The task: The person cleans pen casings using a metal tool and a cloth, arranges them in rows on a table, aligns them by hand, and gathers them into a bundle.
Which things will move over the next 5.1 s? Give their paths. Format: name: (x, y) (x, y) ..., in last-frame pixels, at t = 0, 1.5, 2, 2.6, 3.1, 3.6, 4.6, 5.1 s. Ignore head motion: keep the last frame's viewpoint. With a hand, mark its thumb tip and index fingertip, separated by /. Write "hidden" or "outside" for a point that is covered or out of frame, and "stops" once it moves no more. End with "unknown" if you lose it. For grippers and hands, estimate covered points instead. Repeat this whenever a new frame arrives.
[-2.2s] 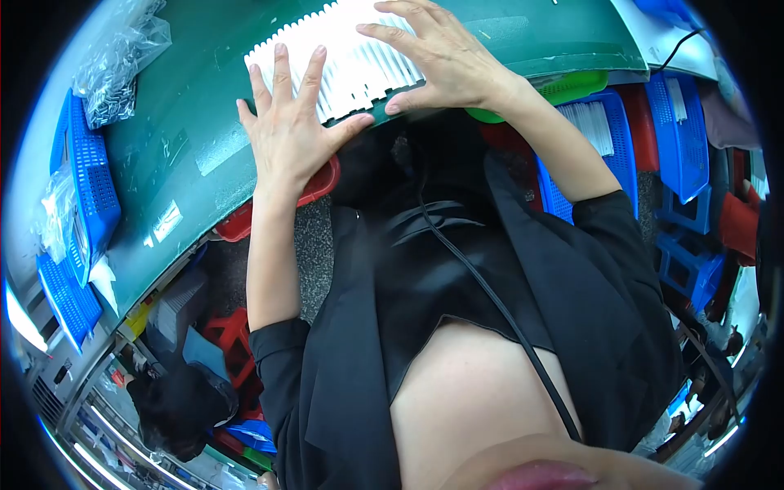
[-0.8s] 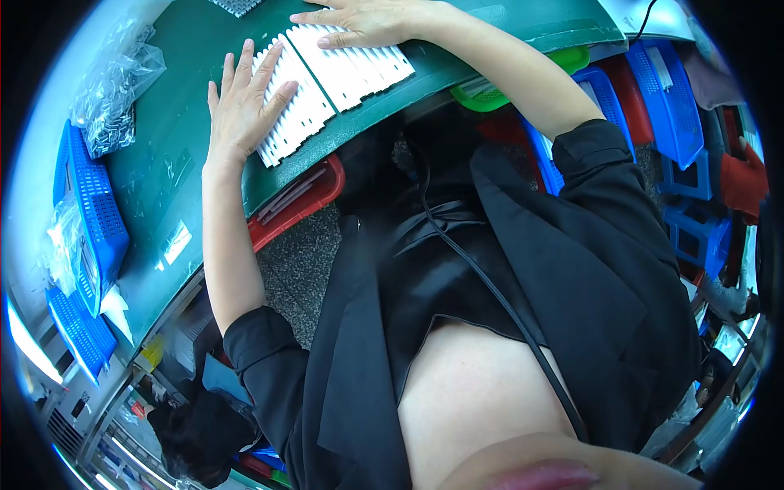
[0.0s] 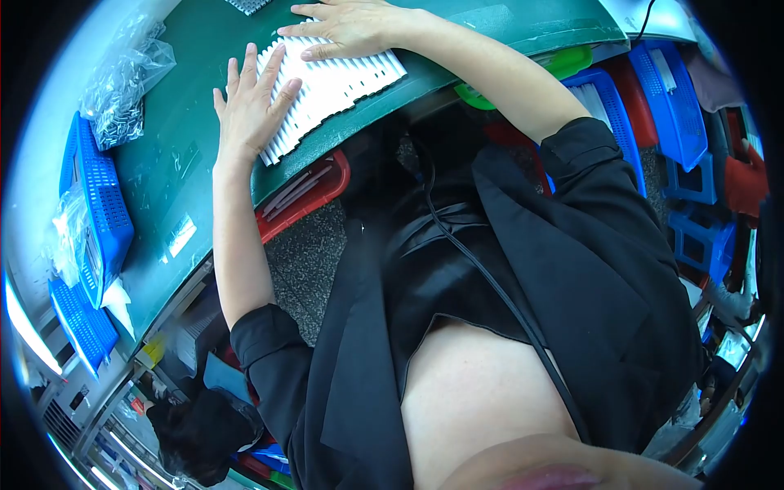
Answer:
bunch of white pen casings: (318, 83) (325, 73) (323, 75) (320, 78) (318, 83) (318, 84) (333, 74) (336, 72)

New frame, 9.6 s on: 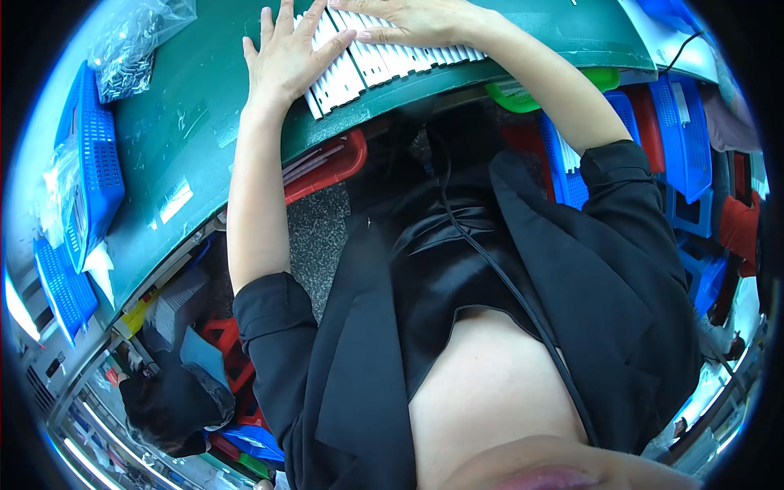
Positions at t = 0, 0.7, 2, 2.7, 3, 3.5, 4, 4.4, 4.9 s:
bunch of white pen casings: (377, 51) (382, 50) hidden hidden (388, 37) (390, 39) (396, 37) (399, 35) (404, 33)

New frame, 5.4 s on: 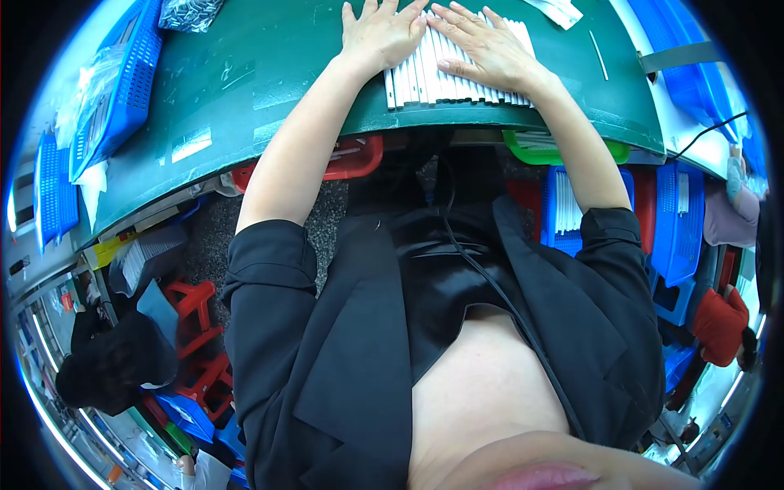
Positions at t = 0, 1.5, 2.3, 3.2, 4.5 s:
bunch of white pen casings: (451, 64) (510, 78) (427, 67) (434, 54) (456, 57)
right hand: (441, 68)/(433, 15) (553, 56)/(546, 30) (511, 55)/(514, 19) (477, 108)/(474, 65) (560, 74)/(553, 65)

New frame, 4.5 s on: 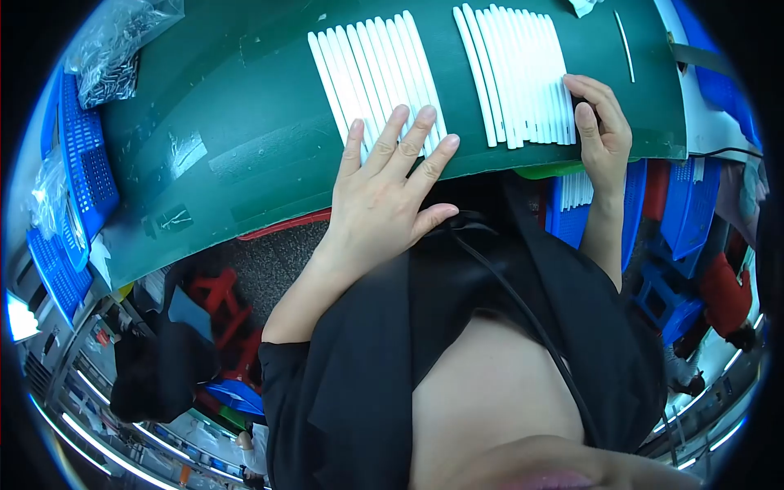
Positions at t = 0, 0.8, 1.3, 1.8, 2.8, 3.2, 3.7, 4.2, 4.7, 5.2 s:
bunch of white pen casings: (435, 83) (475, 66) (470, 60) (399, 83) (398, 77) (339, 84) (360, 119) (524, 77) (592, 190) (600, 183)
left hand: (450, 211)/(455, 141) (406, 130)/(404, 82) (483, 166)/(499, 110) (344, 154)/(345, 117) (308, 97)/(287, 75) (346, 69)/(342, 45) (456, 128)/(305, 1) (587, 134)/outside (478, 73)/(479, 45) (483, 86)/(489, 64)
right hand: (577, 100)/(568, 80) (569, 104)/(570, 83) (570, 103)/(571, 83) (513, 115)/(546, 59) (425, 80)/(496, 37) (336, 113)/(381, 72) (366, 151)/(388, 46) (511, 153)/(524, 80) (581, 203)/(599, 191) (608, 188)/(627, 182)

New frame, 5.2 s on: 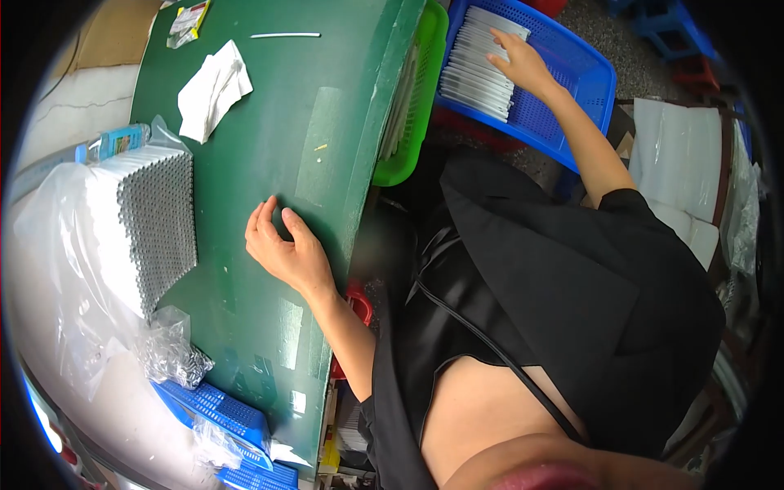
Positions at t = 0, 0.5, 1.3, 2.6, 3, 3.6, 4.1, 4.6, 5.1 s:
small handful of white pen casings: hidden hidden hidden hidden hidden hidden (290, 199) (160, 227) hidden
left hand: (288, 211)/(273, 200) (287, 216)/(273, 210) (296, 218)/(281, 215) unknown

